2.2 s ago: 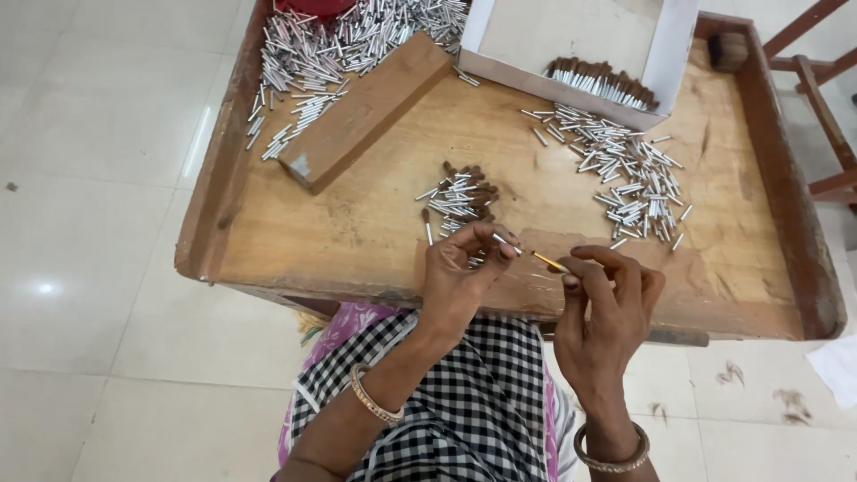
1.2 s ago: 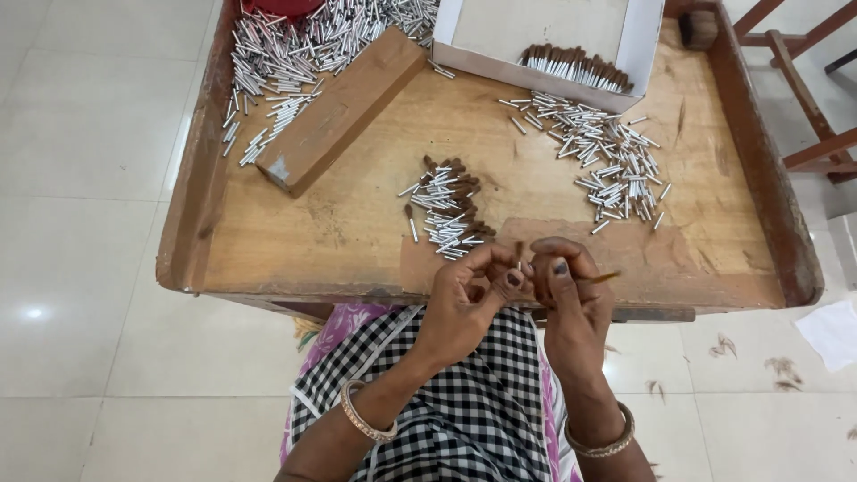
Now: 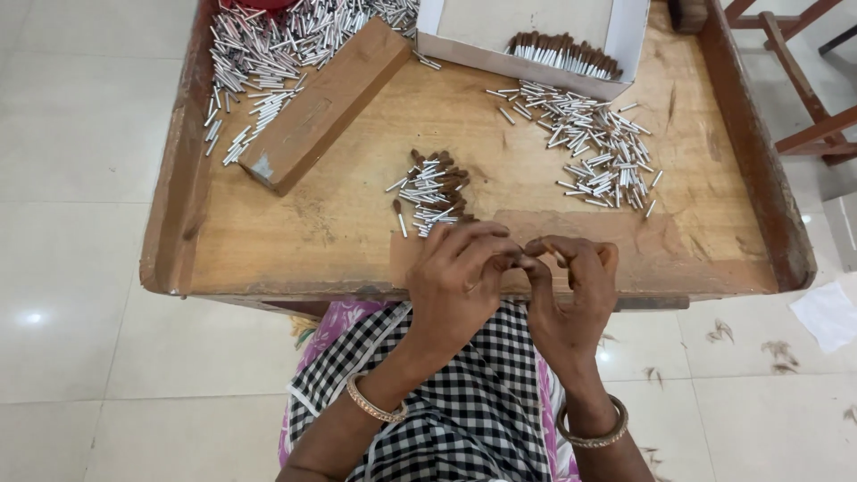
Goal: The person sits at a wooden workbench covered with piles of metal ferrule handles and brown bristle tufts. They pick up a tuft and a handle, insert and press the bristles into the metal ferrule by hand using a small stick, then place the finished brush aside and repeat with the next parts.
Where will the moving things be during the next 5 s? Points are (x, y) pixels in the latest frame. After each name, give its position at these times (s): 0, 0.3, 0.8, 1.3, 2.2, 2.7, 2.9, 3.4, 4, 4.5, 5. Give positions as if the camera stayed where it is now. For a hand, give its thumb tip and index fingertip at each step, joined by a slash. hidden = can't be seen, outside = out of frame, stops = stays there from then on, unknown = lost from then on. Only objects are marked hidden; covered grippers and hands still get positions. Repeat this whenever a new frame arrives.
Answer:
thin stick with yellow tip: (558, 257) (527, 265) hidden hidden (563, 237) (533, 254) (528, 255) (529, 276) (531, 300) (534, 258) (537, 222)
metal ferrule with brown bristles: hidden (484, 244) (504, 255) (492, 255) hidden hidden hidden hidden hidden hidden hidden
metal ferrule with brown bristles: hidden hidden hidden hidden (528, 225) (485, 235) (492, 242) (517, 259) (500, 251) (497, 247) hidden
left hand: (495, 254)/(508, 242) (491, 250)/(489, 239) (498, 268)/(501, 253) (498, 271)/(504, 268) (514, 248)/(511, 224) (491, 240)/(490, 231) (498, 243)/(497, 236) (513, 271)/(513, 257) (504, 270)/(505, 258) (488, 259)/(490, 247) (508, 252)/(511, 228)
right hand: (538, 256)/(538, 254) (546, 266)/(533, 261) (529, 265)/(531, 253) (536, 270)/(524, 250) (550, 232)/(542, 217) (554, 260)/(542, 250) (552, 261)/(536, 251) (528, 259)/(530, 252) (510, 278)/(520, 284) (536, 251)/(526, 240) (547, 233)/(541, 216)

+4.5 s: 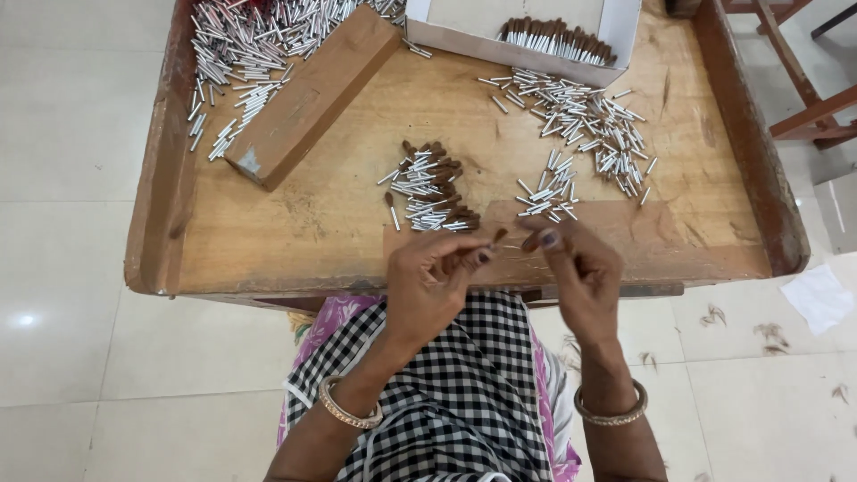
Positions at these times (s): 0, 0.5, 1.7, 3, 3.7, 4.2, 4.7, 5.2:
thin stick with yellow tip: (530, 253) (533, 216) (520, 260) (554, 264) (540, 220) (528, 210) (535, 251) (520, 259)
metal ferrule with brown bristles: hidden (522, 228) (487, 245) (482, 241) (463, 241) hidden hidden hidden
metal ferrule with brown bristles: hidden hidden hidden hidden hidden (515, 231) (479, 233) (492, 246)
left hand: (484, 255)/(486, 243) (504, 247)/(507, 223) (496, 249)/(493, 243) (476, 255)/(476, 238) (456, 245)/(458, 233) (507, 249)/(504, 222) (486, 241)/(483, 232) (496, 246)/(497, 240)
right hand: (532, 246)/(523, 235) (543, 227)/(537, 210) (542, 266)/(527, 255) (537, 261)/(523, 252) (544, 228)/(539, 207) (540, 237)/(527, 214) (553, 254)/(545, 244) (544, 264)/(530, 253)

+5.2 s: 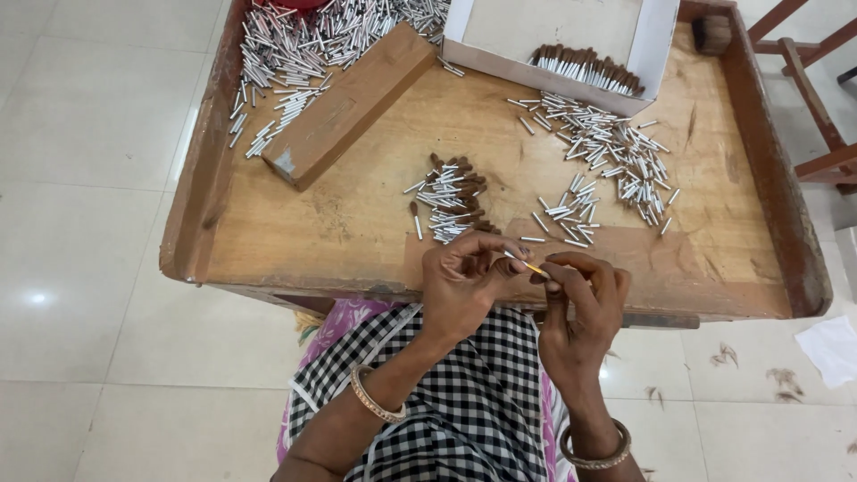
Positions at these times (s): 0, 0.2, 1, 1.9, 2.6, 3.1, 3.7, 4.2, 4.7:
thin stick with yellow tip: (540, 272) (536, 278) (524, 299) (537, 268) (598, 283) (532, 255) (579, 259) (550, 256) (629, 271)
metal ferrule with brown bristles: (533, 240) (533, 240) (533, 240) (496, 251) (527, 277) (477, 241) hidden hidden hidden
metal ferrule with brown bristles: hidden hidden hidden hidden hidden hidden (528, 244) (519, 240) (550, 255)
left hand: (517, 258)/(519, 251) (515, 268)/(520, 252) (506, 269)/(511, 256) (504, 259)/(505, 250) (521, 285)/(526, 274) (471, 247)/(483, 234) (520, 242)/(524, 235) (520, 241)/(525, 234) (534, 257)/(554, 244)
right hand: (563, 278)/(550, 267) (545, 270)/(543, 262) (530, 284)/(527, 278) (563, 279)/(548, 265) (546, 270)/(540, 264) (533, 256)/(527, 251) (565, 264)/(570, 237) (570, 265)/(561, 254) (568, 252)/(567, 245)

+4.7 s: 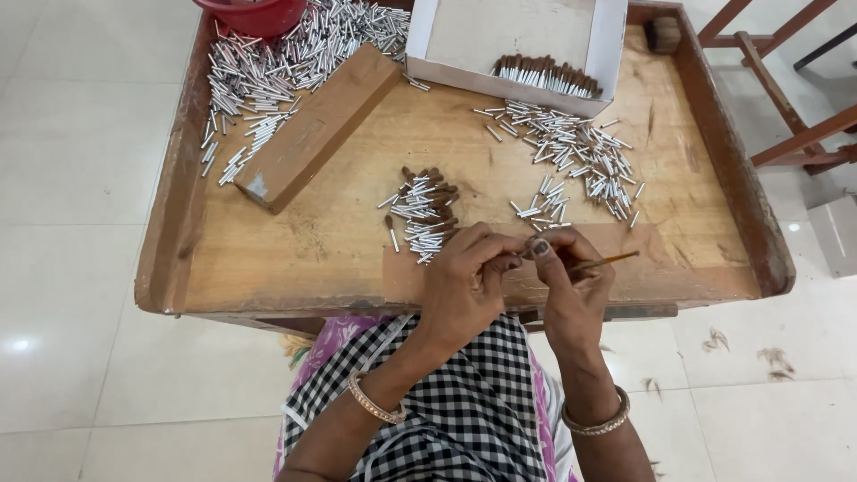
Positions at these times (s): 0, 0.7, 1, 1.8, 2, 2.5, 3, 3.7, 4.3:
thin stick with yellow tip: (595, 264) (537, 255) (534, 252) (508, 270) (526, 269) (578, 268) (522, 275) (526, 267) hidden
metal ferrule with brown bristles: (520, 254) (440, 223) hidden hidden hidden hidden hidden hidden hidden
metal ferrule with brown bristles: hidden (513, 248) (506, 264) (477, 260) (483, 258) (506, 270) (469, 246) hidden hidden
left hand: (504, 257)/(521, 243) (415, 243)/(435, 217) (464, 251)/(465, 224) (486, 261)/(486, 254) (481, 267)/(487, 252) (494, 281)/(505, 269) (460, 262)/(466, 245) (488, 253)/(488, 245) (487, 264)/(491, 252)
right hand: (537, 250)/(536, 244) (532, 267)/(537, 250) (526, 260)/(523, 251) (533, 276)/(517, 266) (520, 269)/(517, 264) (533, 261)/(518, 267) (529, 277)/(518, 267) (551, 273)/(539, 263) (525, 269)/(520, 264)

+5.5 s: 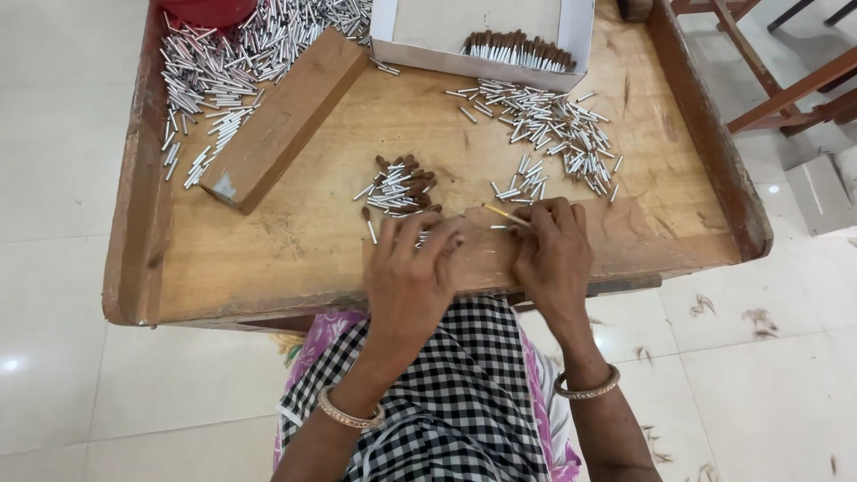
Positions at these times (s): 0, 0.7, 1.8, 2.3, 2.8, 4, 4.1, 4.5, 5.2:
thin stick with yellow tip: (510, 217) (505, 256) (581, 311) (562, 253) (546, 204) (570, 271) (573, 278) (563, 275) (549, 271)
metal ferrule with brown bristles: (502, 228) (465, 241) (475, 307) (496, 273) hidden hidden hidden hidden hidden
left hand: (447, 243)/(456, 219) (477, 246)/(474, 240) (495, 303)/(509, 286) (492, 288)/(496, 280) (427, 228)/(433, 201) (490, 266)/(498, 253) (492, 269)/(498, 258) (500, 268)/(498, 259) (479, 274)/(478, 260)
right hand: (533, 233)/(531, 220) (533, 265)/(515, 252) (526, 283)/(526, 279) (499, 292)/(499, 284) (557, 220)/(553, 208) (512, 259)/(511, 240) (508, 255)/(508, 251) (509, 274)/(504, 260) (504, 260)/(498, 257)

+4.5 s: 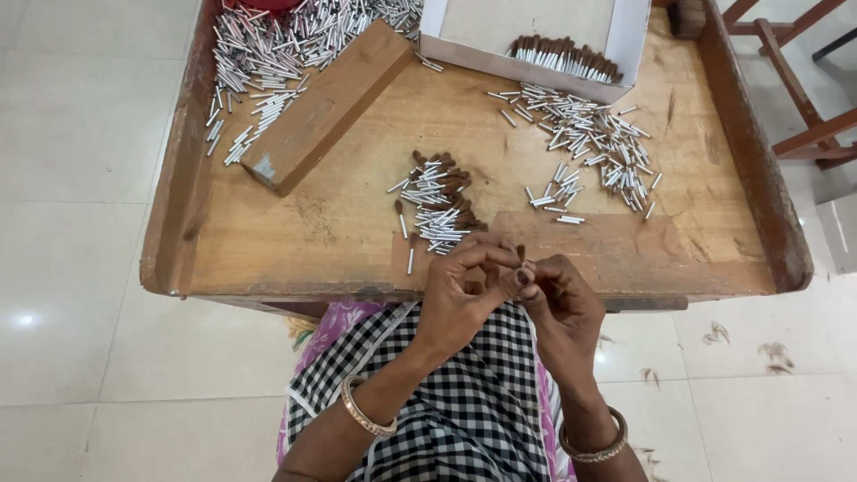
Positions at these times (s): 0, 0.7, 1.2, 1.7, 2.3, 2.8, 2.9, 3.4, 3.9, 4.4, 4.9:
thin stick with yellow tip: (588, 288) (572, 283) (540, 225) (539, 244) (538, 273) (638, 355) (648, 369) (541, 288) (540, 211) (551, 236) (533, 242)
metal ferrule with brown bristles: hidden hidden (527, 239) (525, 251) (476, 260) hidden hidden hidden (453, 197) hidden hidden
metal ferrule with brown bristles: hidden hidden hidden hidden (524, 242) (524, 242) (524, 242) (524, 242) (524, 242) (510, 247) (479, 235)
left hand: (525, 277)/(523, 268) (501, 281)/(502, 268) (506, 252)/(510, 238) (515, 245)/(520, 238) (492, 267)/(493, 260) unknown
right hand: (532, 284)/(527, 269) (527, 268)/(521, 265) (551, 238)/(549, 227) (543, 247)/(557, 241) (563, 293)/(561, 266) (625, 344)/(620, 316) (641, 366)/(625, 329) (541, 289)/(544, 268) (547, 228)/(550, 198) (518, 238)/(519, 232) (552, 248)/(541, 238)

